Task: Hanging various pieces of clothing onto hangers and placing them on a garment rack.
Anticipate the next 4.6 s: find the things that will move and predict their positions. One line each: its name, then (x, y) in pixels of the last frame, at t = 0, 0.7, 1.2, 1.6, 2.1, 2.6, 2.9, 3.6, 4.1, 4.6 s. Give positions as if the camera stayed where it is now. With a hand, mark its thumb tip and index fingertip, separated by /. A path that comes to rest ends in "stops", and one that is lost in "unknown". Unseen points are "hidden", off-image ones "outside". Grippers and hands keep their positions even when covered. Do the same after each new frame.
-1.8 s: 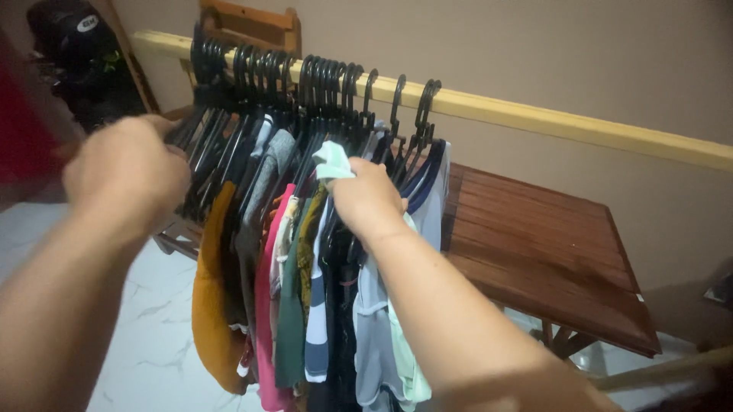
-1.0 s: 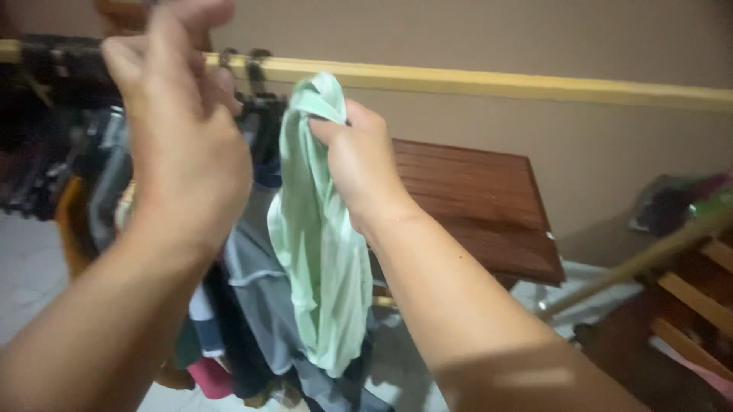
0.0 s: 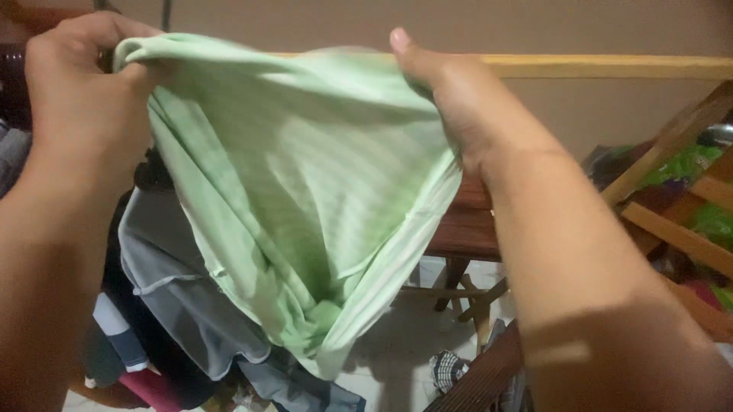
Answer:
green and white striped T-shirt: (309, 189) (395, 248) (393, 217) (313, 228) (321, 240) (365, 223) (342, 283) (292, 262) (294, 234) (339, 205)
black plastic hanger: (164, 21) (237, 103) (328, 184) (308, 203) (292, 205) (320, 229) (313, 246) hidden hidden hidden
left hand: (163, 56)/(162, 46) (114, 89)/(162, 56) (259, 196)/(286, 180) (276, 210)/(284, 189) (271, 197)/(279, 197) (278, 239)/(295, 186) (327, 231)/(323, 171) (293, 207)/(279, 193) (274, 203)/(275, 185) (296, 246)/(295, 217)
right hand: (400, 43)/(391, 74) (406, 150)/(395, 119) (407, 125)/(380, 87) (305, 148)/(259, 110) (322, 112)/(357, 115) (368, 81)/(380, 91) (240, 137)/(251, 141) (225, 151)/(217, 140) (310, 111)/(352, 78) (424, 7)/(428, 2)

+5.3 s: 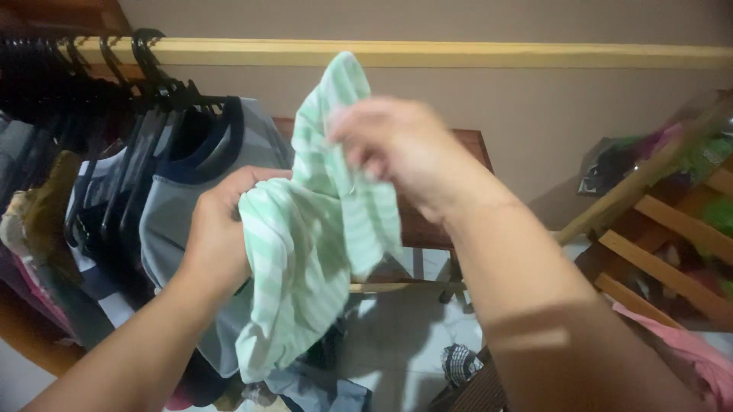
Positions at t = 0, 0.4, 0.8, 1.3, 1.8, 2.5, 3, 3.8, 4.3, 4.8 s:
green and white striped T-shirt: (315, 223) (322, 197) (320, 221) (347, 200) (336, 215) (387, 218) (357, 204) (353, 227) (358, 219) (336, 232)
black plastic hanger: hidden (380, 105) (401, 164) (199, 285) hidden hidden hidden (413, 192) hidden hidden
left hand: (296, 208)/(295, 184) (284, 194)/(289, 171) (261, 192)/(283, 167) (286, 233)/(286, 158) (294, 223)/(303, 165) (316, 232)/(315, 203) (302, 218)/(306, 207) (277, 228)/(297, 214) (284, 220)/(298, 210) (274, 198)/(301, 195)
right hand: (342, 126)/(332, 136) (380, 144)/(375, 118) (388, 120)/(395, 106) (413, 67)/(415, 23) (355, 108)/(391, 80) (409, 52)/(452, 45) (378, 95)/(392, 52) (382, 90)/(388, 99) (403, 77)/(395, 106) (402, 122)/(403, 125)

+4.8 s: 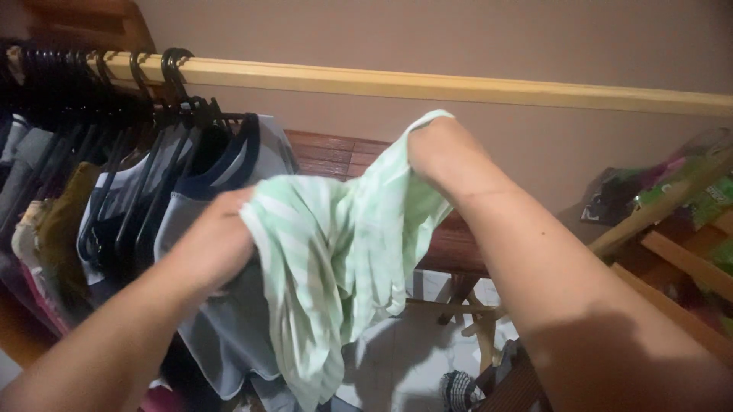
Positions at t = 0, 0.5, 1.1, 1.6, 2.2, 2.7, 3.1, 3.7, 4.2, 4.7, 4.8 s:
green and white striped T-shirt: (344, 246) (277, 241) (412, 274) (345, 223) (373, 230) (398, 259) (386, 234) (362, 258) (349, 255) (336, 242) (342, 231)
black plastic hanger: hidden hidden hidden hidden (420, 205) (443, 187) (505, 76) (426, 190) (377, 162) (383, 165) (367, 145)
left hand: (288, 211)/(313, 209) (148, 141)/(174, 144) (349, 258)/(357, 255) (221, 137)/(214, 119) (297, 144)/(303, 137) (344, 130)/(347, 98) (324, 183)/(326, 183) (296, 202)/(364, 180) (279, 178)/(280, 157) (281, 171)/(302, 151) (266, 150)/(292, 143)
right hand: (412, 143)/(412, 146) (480, 165)/(475, 154) (497, 131)/(491, 132) (440, 141)/(417, 136) (448, 133)/(440, 134) (422, 140)/(391, 122) (456, 109)/(431, 91) (391, 124)/(405, 155) (416, 197)/(417, 228) (443, 220)/(428, 217) (461, 207)/(442, 207)

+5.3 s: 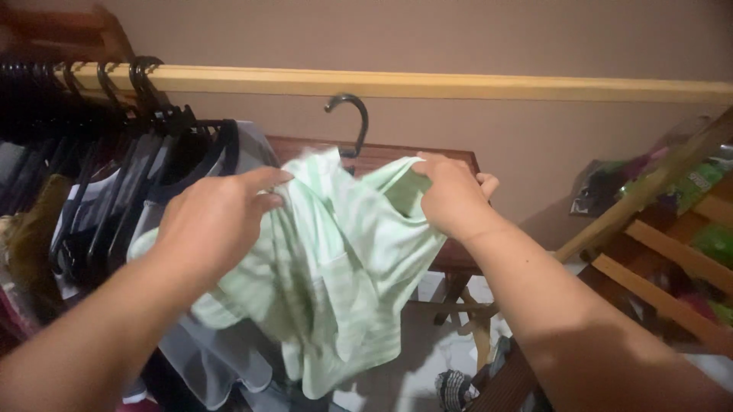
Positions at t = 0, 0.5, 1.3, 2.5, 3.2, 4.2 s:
green and white striped T-shirt: (326, 263) (330, 236) (362, 238) (387, 265) (394, 263) (346, 243)
black plastic hanger: (347, 162) (367, 151) (401, 98) (392, 145) (397, 153) (328, 121)
left hand: (272, 203)/(283, 181) (269, 180)/(281, 153) (187, 168)/(160, 116) (196, 132)/(204, 130) (336, 168)/(312, 189) (263, 129)/(242, 140)
right hand: (439, 201)/(414, 172) (387, 171)/(385, 163) (442, 108)/(444, 99) (431, 166)/(421, 162) (445, 163)/(444, 123) (479, 150)/(474, 137)

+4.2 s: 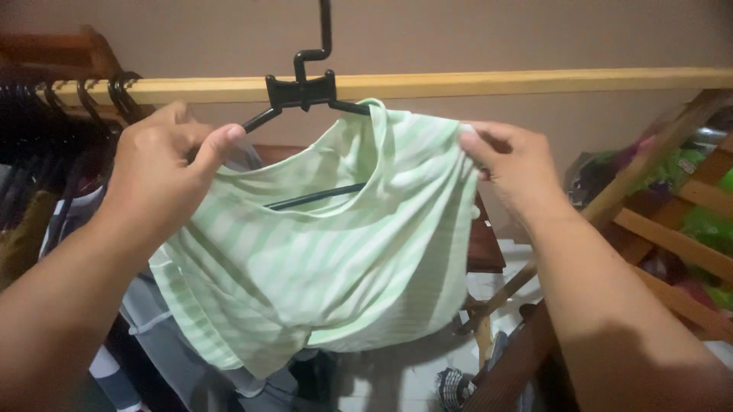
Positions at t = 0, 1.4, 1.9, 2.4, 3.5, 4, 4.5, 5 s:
green and white striped T-shirt: (332, 246) (315, 244) (327, 261) (330, 246) (372, 233) (365, 232) (361, 262) (343, 272)
black plastic hanger: (307, 126) (304, 113) (305, 147) (303, 131) (346, 121) (368, 106) (324, 158) (312, 142)
left hand: (242, 137)/(223, 149) (234, 123)/(214, 140) (250, 162)/(223, 164) (249, 153)/(228, 164) (270, 167)/(219, 146) (240, 136)/(227, 136) (277, 108)/(272, 115) (253, 151)/(258, 168)
right hand: (459, 147)/(454, 134) (460, 65)/(453, 67) (476, 100)/(479, 100) (381, 138)/(379, 124) (433, 138)/(435, 126) (457, 133)/(451, 125) (409, 178)/(410, 173) (495, 152)/(484, 157)

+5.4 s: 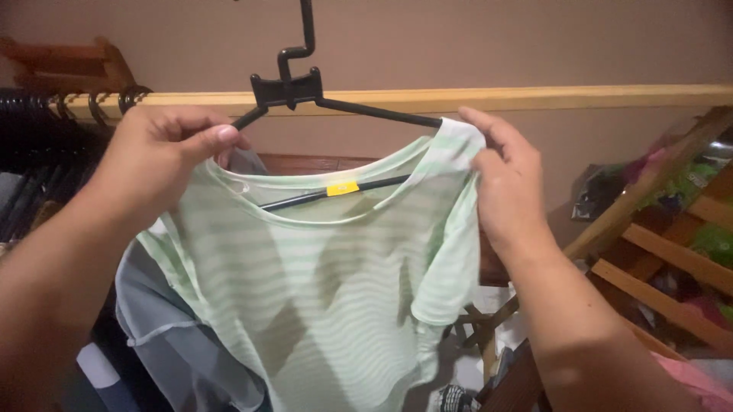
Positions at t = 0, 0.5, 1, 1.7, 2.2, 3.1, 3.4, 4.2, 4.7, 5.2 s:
green and white striped T-shirt: (326, 275) (328, 280) (336, 262) (327, 268) (341, 257) (351, 230) (365, 270) (347, 303) (297, 317) (298, 331)
black plastic hanger: (292, 120) (314, 133) (335, 116) (319, 124) (353, 85) (388, 61) (347, 111) (309, 169) (273, 168) (262, 178)
left hand: (235, 131)/(240, 153) (254, 138)/(259, 149) (217, 129)/(225, 134) (234, 128)/(233, 135) (148, 96)/(178, 106) (248, 229)/(245, 211) (265, 203)/(249, 180) (319, 157)/(325, 166) (286, 163)/(297, 156) (273, 185)/(285, 186)
right hand: (472, 152)/(463, 112) (412, 147)/(418, 139) (441, 142)/(440, 132) (409, 157)/(415, 131) (452, 124)/(454, 124) (482, 111)/(479, 114) (441, 136)/(445, 134) (347, 210)/(338, 215) (271, 205)/(272, 211) (256, 223)/(251, 228)

